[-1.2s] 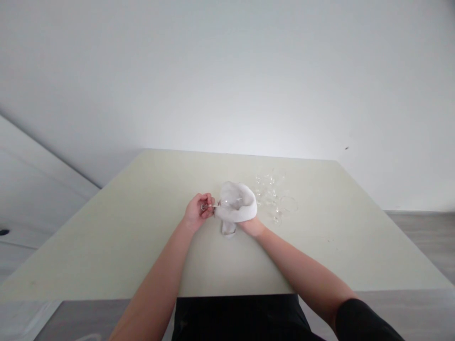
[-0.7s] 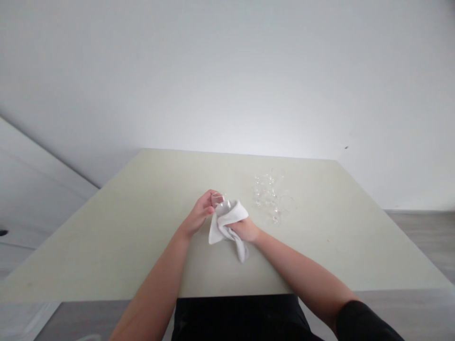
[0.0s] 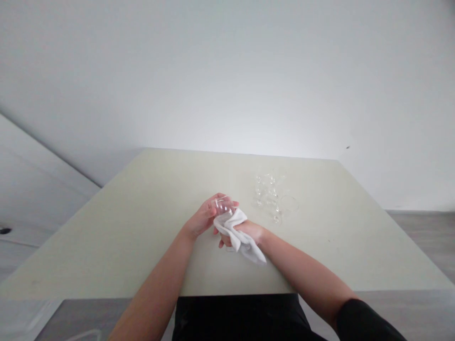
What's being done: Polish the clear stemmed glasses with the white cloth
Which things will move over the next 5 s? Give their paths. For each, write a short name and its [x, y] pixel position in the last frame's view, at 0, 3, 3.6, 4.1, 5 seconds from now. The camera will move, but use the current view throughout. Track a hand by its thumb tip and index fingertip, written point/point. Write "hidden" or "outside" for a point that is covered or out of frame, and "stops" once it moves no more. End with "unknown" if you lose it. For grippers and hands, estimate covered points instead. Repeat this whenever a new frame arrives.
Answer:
clear stemmed glass: [224, 209] [224, 203] [226, 207] [223, 206] [214, 203]
white cloth: [238, 234] [246, 220] [238, 240] [232, 243] [225, 238]
left hand: [218, 211]/[228, 200] [235, 213]/[220, 194] [221, 208]/[234, 202] [231, 212]/[231, 204] [230, 211]/[222, 199]
right hand: [222, 230]/[217, 232] [230, 209]/[230, 202] [218, 225]/[221, 234] [220, 225]/[221, 220] [221, 214]/[220, 215]

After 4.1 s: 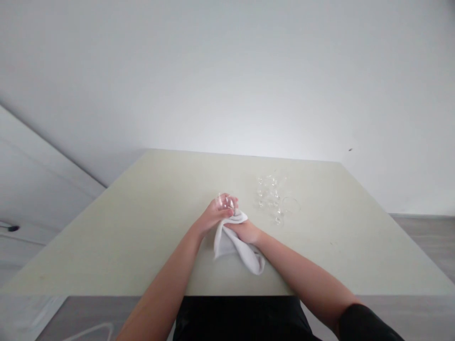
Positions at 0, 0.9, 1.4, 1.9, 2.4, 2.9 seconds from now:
clear stemmed glass: [225, 207] [217, 204] [234, 212] [243, 214] [257, 214] [264, 212]
white cloth: [235, 243] [228, 238] [237, 285] stops
left hand: [234, 212]/[234, 205] [233, 212]/[224, 200] [247, 225]/[240, 207] [248, 229]/[244, 221] [253, 234]/[251, 229] [251, 236]/[257, 225]
right hand: [223, 226]/[224, 221] [224, 215]/[222, 216] [227, 285]/[221, 273] [223, 284]/[219, 278] [222, 276]/[220, 279] [222, 275]/[221, 280]

